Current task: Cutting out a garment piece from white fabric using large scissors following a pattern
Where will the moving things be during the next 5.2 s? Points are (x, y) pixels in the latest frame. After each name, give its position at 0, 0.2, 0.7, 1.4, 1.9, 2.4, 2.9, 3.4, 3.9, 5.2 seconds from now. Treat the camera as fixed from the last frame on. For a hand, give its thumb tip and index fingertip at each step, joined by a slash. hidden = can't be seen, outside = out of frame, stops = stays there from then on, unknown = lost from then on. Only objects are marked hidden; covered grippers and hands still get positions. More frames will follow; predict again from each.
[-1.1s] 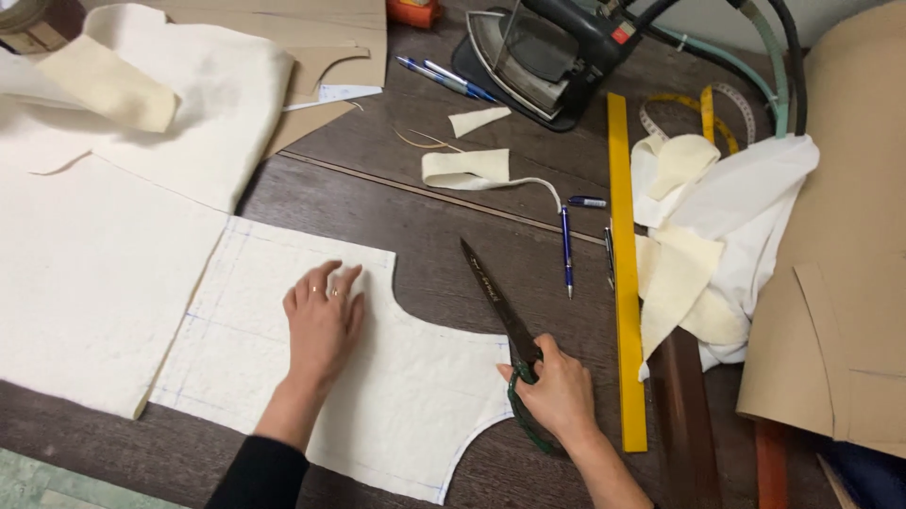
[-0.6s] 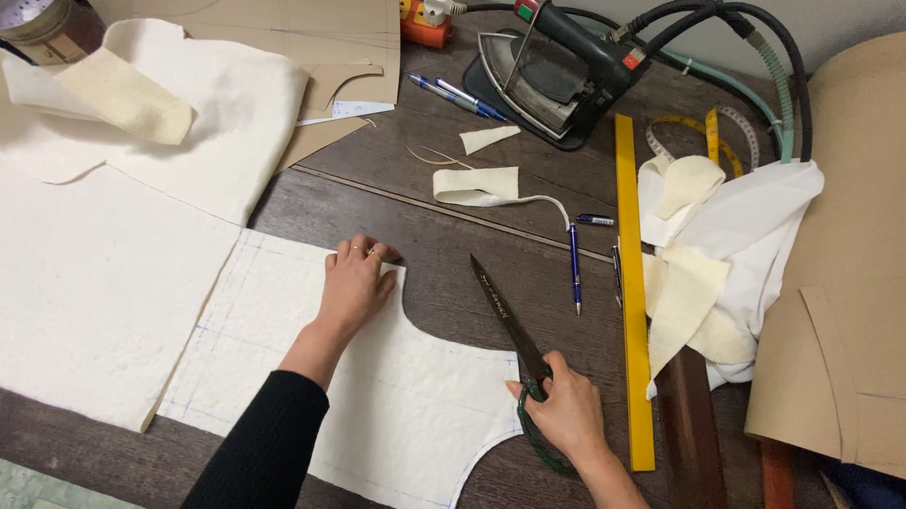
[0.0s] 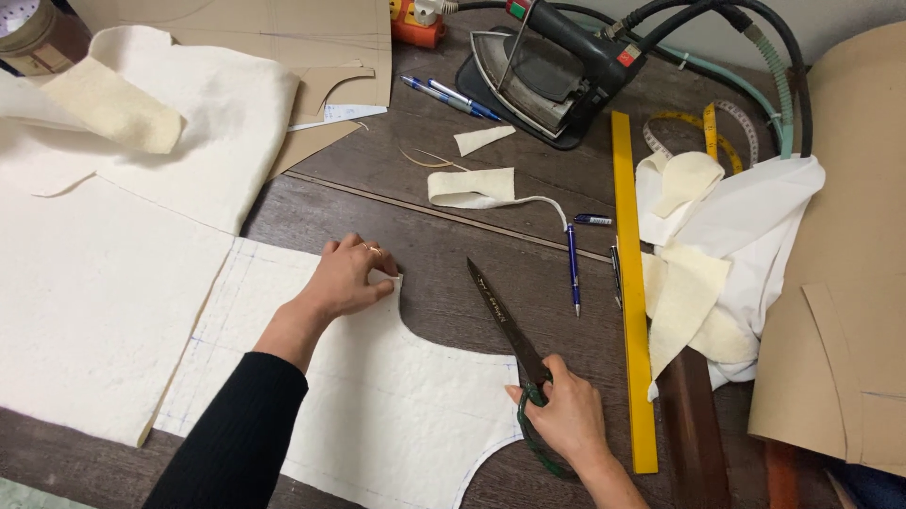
large scissors with green handles: (528, 362) (529, 362) (530, 362) (529, 362) (529, 362) (530, 360) (527, 361) (544, 366) (557, 377) (521, 386)
left hand: (386, 283)/(391, 277) (396, 258)/(388, 272) (384, 279)/(388, 279) (373, 293)/(366, 256) (405, 327)/(400, 277) (409, 334)/(403, 284) (436, 362)/(427, 309) (494, 461)/(509, 412) (493, 475)/(512, 428) (343, 444)/(306, 395)
right hand: (509, 390)/(543, 376) (509, 389)/(542, 375) (509, 392)/(544, 377) (509, 391)/(542, 377) (509, 390)/(543, 377) (510, 388)/(544, 374) (510, 389)/(542, 375) (521, 388)/(543, 374) (531, 389)/(542, 393) (500, 403)/(504, 403)

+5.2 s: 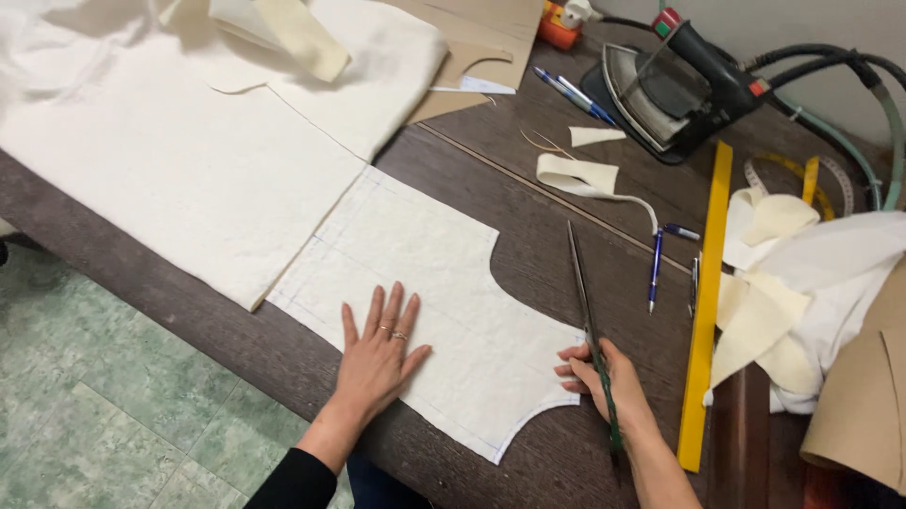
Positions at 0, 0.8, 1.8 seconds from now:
left hand: (433, 347)/(417, 294) (372, 266)/(356, 218) (381, 226)/(378, 177)

